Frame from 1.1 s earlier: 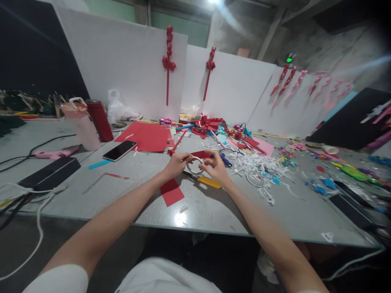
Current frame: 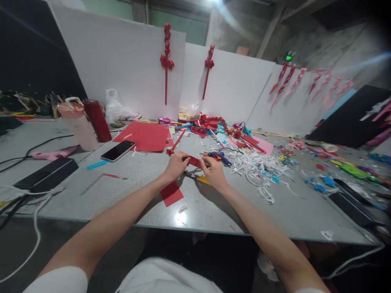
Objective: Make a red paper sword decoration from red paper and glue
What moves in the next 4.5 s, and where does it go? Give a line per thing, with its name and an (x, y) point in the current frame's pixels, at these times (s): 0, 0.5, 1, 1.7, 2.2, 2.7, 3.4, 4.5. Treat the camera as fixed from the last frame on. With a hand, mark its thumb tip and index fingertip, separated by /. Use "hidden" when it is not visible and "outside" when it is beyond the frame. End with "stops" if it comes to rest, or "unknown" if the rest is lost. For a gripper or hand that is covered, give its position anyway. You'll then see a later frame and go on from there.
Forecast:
left hand: (190, 158)/(192, 159) (191, 159)/(193, 160) (190, 156)/(191, 157) (196, 162)/(198, 163) (197, 162)/(198, 163) (197, 162)/(199, 163) (197, 160)/(196, 164) (195, 158)/(193, 161)
right hand: (201, 161)/(198, 161) (197, 164)/(195, 167) (196, 164)/(196, 169) (198, 164)/(198, 169) (199, 163)/(198, 166) stops

